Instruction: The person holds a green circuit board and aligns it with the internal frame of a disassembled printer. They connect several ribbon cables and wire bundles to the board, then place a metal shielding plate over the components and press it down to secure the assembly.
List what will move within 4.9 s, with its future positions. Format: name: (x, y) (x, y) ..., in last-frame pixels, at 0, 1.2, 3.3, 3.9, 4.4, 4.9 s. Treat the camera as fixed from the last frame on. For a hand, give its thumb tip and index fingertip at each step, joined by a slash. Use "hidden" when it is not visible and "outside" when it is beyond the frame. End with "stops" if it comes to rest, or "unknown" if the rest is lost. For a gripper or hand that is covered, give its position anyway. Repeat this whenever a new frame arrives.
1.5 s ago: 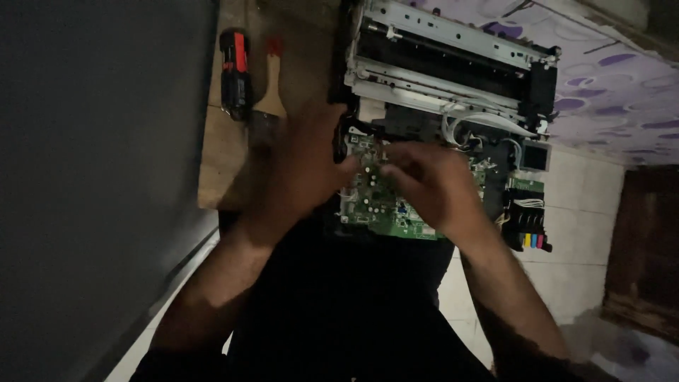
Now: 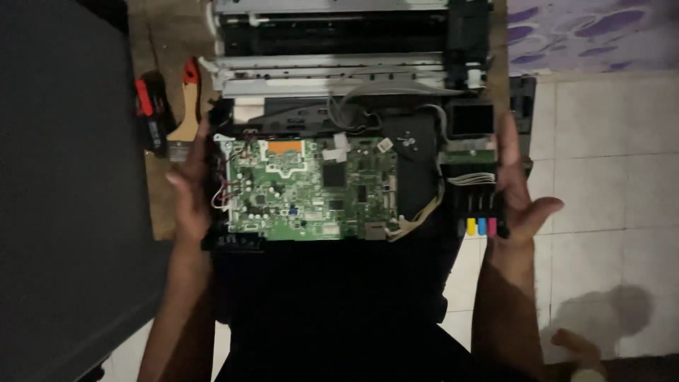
disassembled printer: (350, 115) (340, 116) (331, 148) stops
metal shielding plate: hidden hidden (460, 145) (465, 122) (543, 114) (652, 110)
left hand: (169, 175)/(204, 119) (118, 190)/(157, 127) unknown
right hand: (564, 201)/(505, 110) (557, 177)/(512, 126) (456, 182)/(468, 172) (463, 148)/(469, 152) (515, 152)/(517, 148) (588, 192)/(597, 183)

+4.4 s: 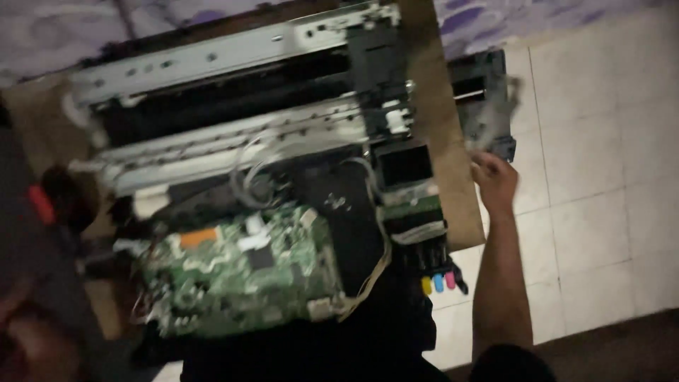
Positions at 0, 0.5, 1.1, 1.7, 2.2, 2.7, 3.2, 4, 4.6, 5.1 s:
metal shielding plate: (494, 119) (565, 145) (233, 297) (90, 341) (60, 346) (83, 342) (94, 333) (98, 332) (130, 314) (149, 323)
white and yellow wire bundle: (370, 281) (370, 281) (370, 281) (370, 281) (362, 303) (363, 299) (361, 281) (352, 292) (349, 301) (355, 296)
left hand: (23, 328)/(12, 305) outside outside outside outside outside/(3, 352) outside/(16, 347) outside/(17, 341) (41, 359)/(35, 325) (50, 357)/(93, 330)
right hand: (475, 163)/(476, 159) (526, 236)/(530, 229) (343, 318)/(301, 327) outside/(194, 323) (344, 343)/(344, 328) (333, 338)/(331, 332) (339, 322)/(331, 311) (315, 321)/(320, 316) (302, 314)/(309, 310) (310, 303)/(316, 308)

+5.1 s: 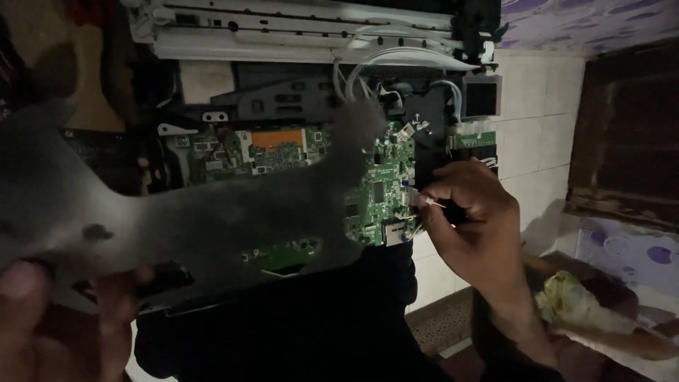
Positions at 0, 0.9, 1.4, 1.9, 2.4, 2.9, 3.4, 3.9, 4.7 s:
metal shielding plate: (180, 225) (190, 235) (194, 248) (180, 249) (197, 243) (205, 240) (197, 242) (206, 236) (201, 240)
white and yellow wire bundle: (426, 203) (423, 197) (422, 199) (420, 218) (425, 223) (421, 214) (436, 223) (425, 220) (429, 210)
left hand: (30, 261)/(76, 234) (33, 273)/(83, 252) outside/(48, 286) (15, 301)/(105, 336) (41, 297)/(117, 334) (58, 289)/(128, 336) (52, 287)/(97, 313) (73, 285)/(97, 298) (67, 271)/(126, 324)
right hand: (422, 196)/(423, 203) (411, 193)/(423, 198) (406, 194)/(422, 197) (434, 217)/(431, 215) (415, 231)/(421, 226) (418, 222)/(413, 207) (455, 217)/(457, 233) (412, 236)/(418, 237) (429, 205)/(417, 201)

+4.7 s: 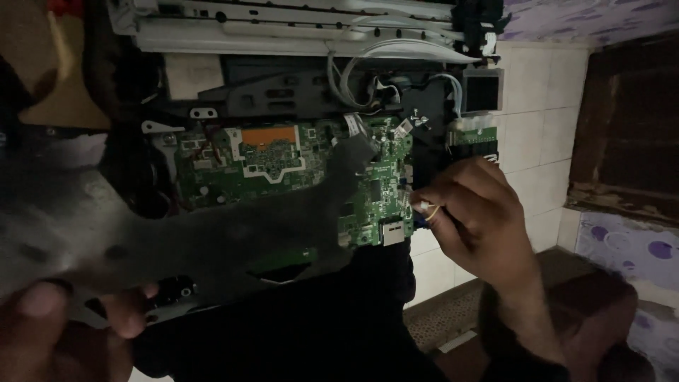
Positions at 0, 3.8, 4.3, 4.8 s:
white and yellow wire bundle: (426, 210) (440, 206) (451, 188) (435, 193)
right hand: (427, 205)/(415, 200) (448, 192)/(444, 183) (485, 160)/(468, 162) (445, 185)/(443, 182)

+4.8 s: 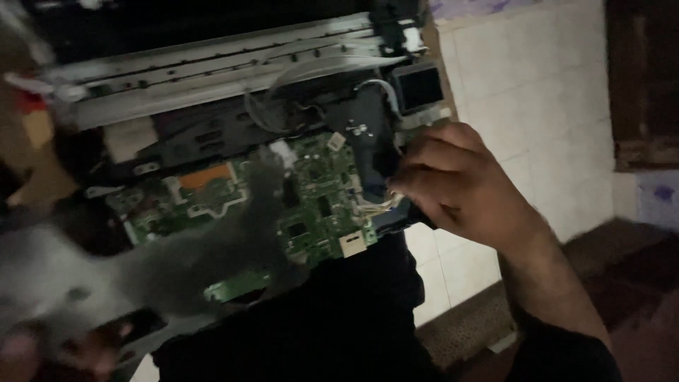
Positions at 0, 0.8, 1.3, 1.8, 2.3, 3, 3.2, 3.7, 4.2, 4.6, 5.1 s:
right hand: (392, 189)/(390, 187) (404, 189)/(396, 186) (405, 169)/(396, 161) (411, 202)/(395, 172) (403, 183)/(401, 191) (406, 172)/(383, 168) (404, 171)/(391, 178) (388, 183)/(388, 183) (389, 172)/(400, 170) (393, 172)/(397, 181) (389, 182)/(386, 183)

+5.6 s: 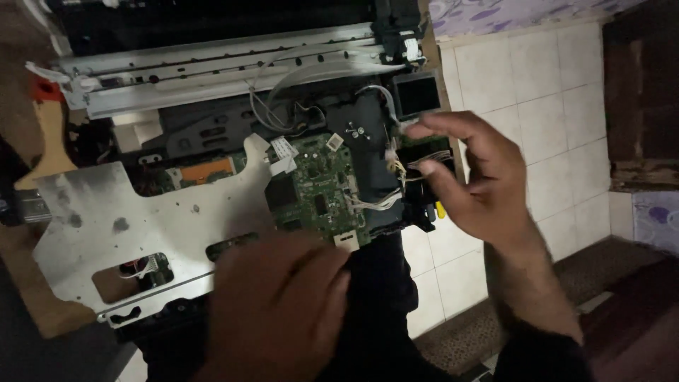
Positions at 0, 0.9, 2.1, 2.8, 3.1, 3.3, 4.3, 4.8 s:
white and yellow wire bundle: (390, 191) (394, 202) (410, 204) (405, 194) (400, 195) (396, 196) (374, 199) (359, 201)
left hand: (341, 275)/(340, 254) (308, 294)/(309, 271) (414, 191)/(402, 163) (395, 175)/(383, 182) (391, 173)/(373, 188) (398, 164)/(377, 188) (184, 280)/(177, 239) (145, 291)/(147, 274)
right hand: (422, 164)/(425, 126) (405, 213)/(404, 153) (393, 193)/(405, 179) (421, 200)/(404, 188) (410, 199)/(398, 181) (408, 196)/(400, 177) (386, 222)/(390, 177) (364, 210)/(361, 194)

